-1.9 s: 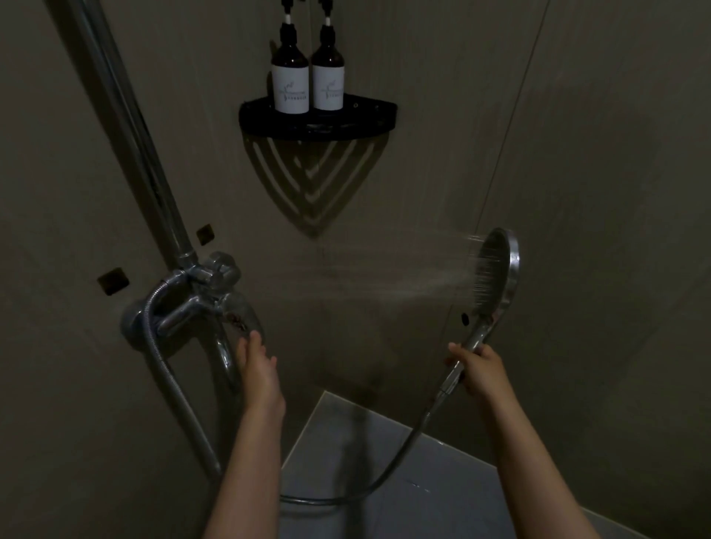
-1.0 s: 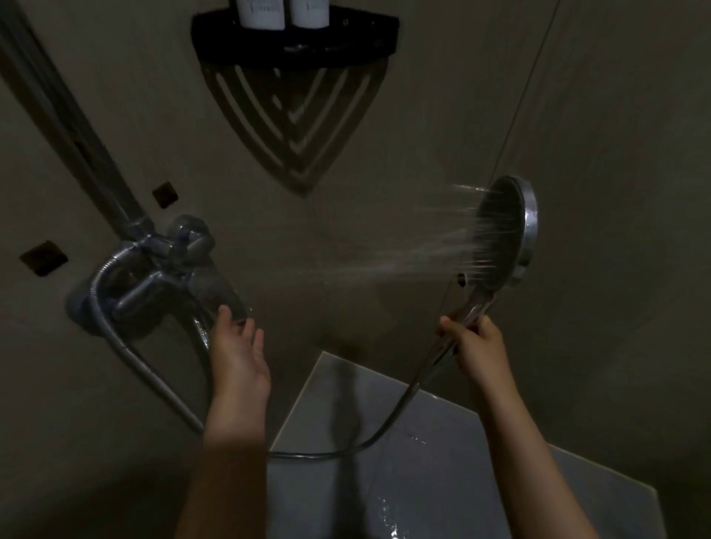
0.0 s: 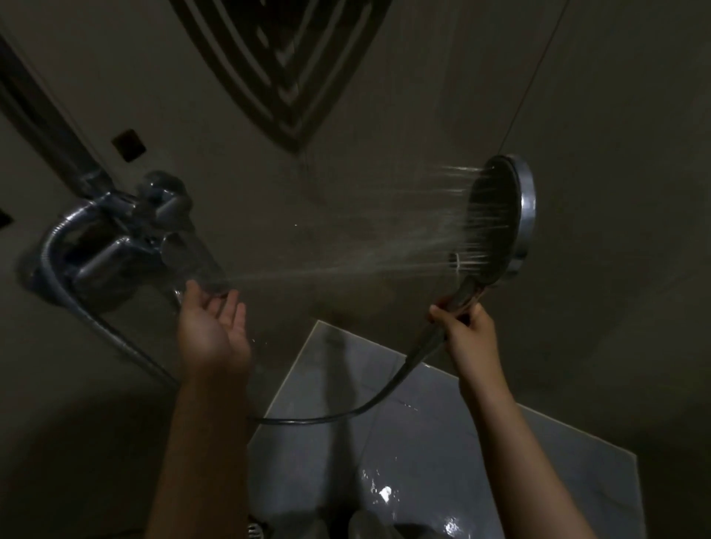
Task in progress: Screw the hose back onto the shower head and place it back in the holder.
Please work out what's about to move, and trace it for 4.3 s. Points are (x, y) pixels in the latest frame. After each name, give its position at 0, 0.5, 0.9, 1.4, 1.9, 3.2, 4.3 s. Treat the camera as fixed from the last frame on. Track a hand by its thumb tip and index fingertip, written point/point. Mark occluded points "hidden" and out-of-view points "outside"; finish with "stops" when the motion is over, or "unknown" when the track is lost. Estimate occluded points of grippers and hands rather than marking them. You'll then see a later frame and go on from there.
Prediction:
chrome shower head with hose: (497, 230) (499, 221) (487, 230) (477, 252) (436, 276) (460, 267) (559, 184)
white toothbrush with black bristles: (460, 278) (465, 281) (467, 294) (472, 319) (448, 338) (466, 331) (530, 253)
left hand: (193, 283)/(210, 283) (193, 281)/(212, 278) (191, 318)/(212, 308) (191, 427)/(211, 401) (156, 485)/(181, 454) (186, 429)/(205, 410) (191, 279)/(205, 272)
right hand: (431, 305)/(434, 301) (443, 304)/(444, 303) (449, 321)/(449, 320) (462, 349)/(459, 345) (434, 366)/(436, 366) (448, 349)/(459, 361) (509, 282)/(504, 281)

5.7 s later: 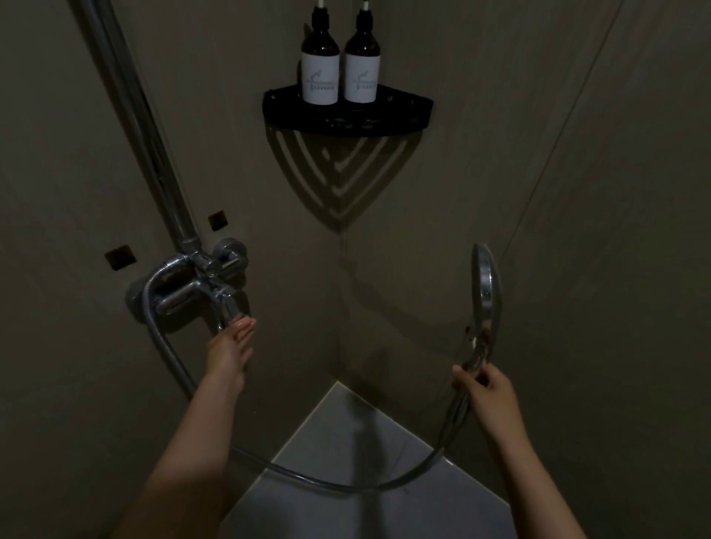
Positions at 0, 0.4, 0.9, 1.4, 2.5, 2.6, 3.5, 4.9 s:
chrome shower head with hose: (484, 300) (470, 297) (459, 288) (443, 295) (524, 190) (569, 129) hidden hidden
white toothbrush with black bristles: (473, 346) (461, 343) (446, 340) (431, 337) (476, 255) (487, 217) outside hidden
left hand: (240, 326)/(246, 315) (250, 333)/(253, 323) (252, 332)/(252, 322) (394, 379)/(379, 349) (442, 325)/(451, 311) (450, 293)/(456, 281) outside outside
right hand: (453, 369)/(452, 375) (441, 363)/(441, 368) (436, 354)/(438, 362) (419, 362)/(419, 361) (438, 272)/(448, 286) (442, 240)/(458, 255) outside outside

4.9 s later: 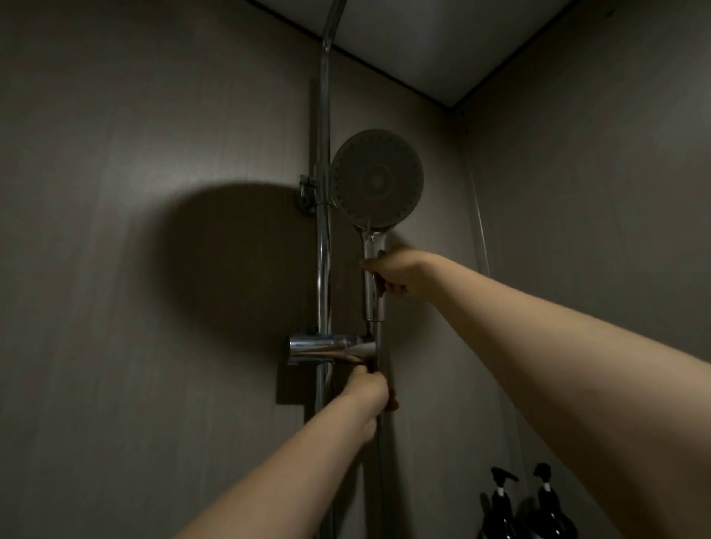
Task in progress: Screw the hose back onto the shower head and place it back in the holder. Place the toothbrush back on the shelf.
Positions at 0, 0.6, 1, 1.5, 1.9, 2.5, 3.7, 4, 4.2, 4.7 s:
chrome shower head with hose: (375, 194) (379, 192) (391, 183) (391, 190) (380, 188) (360, 222) (436, 250) (436, 250) (436, 250) hidden
left hand: (388, 370)/(385, 368) (379, 367)/(386, 369) (374, 364)/(374, 364) (364, 367)/(366, 366) (369, 364)/(368, 367) (372, 392)/(372, 386) outside outside outside outside
right hand: (362, 262)/(376, 277) (363, 250)/(376, 263) (368, 236)/(376, 252) (371, 240)/(378, 256) (369, 240)/(377, 257) (357, 270)/(368, 284) outside outside outside outside

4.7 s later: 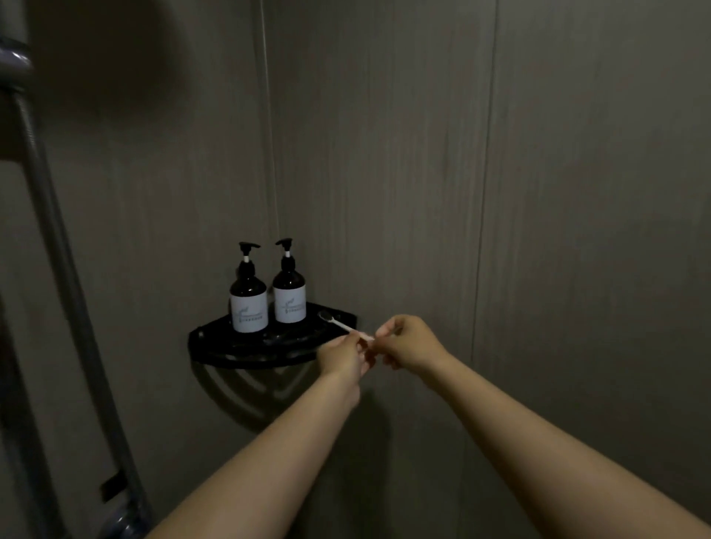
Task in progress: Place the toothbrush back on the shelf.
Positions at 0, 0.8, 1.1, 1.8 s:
white toothbrush with black bristles: (353, 331) (336, 320) (336, 321) (342, 321)
left hand: (358, 336)/(369, 336) (359, 321)/(374, 321) (361, 319)/(378, 319) (371, 319)/(392, 321)
right hand: (374, 346)/(379, 343) (352, 314)/(359, 316) (352, 315)/(361, 317) (369, 287)/(380, 311)

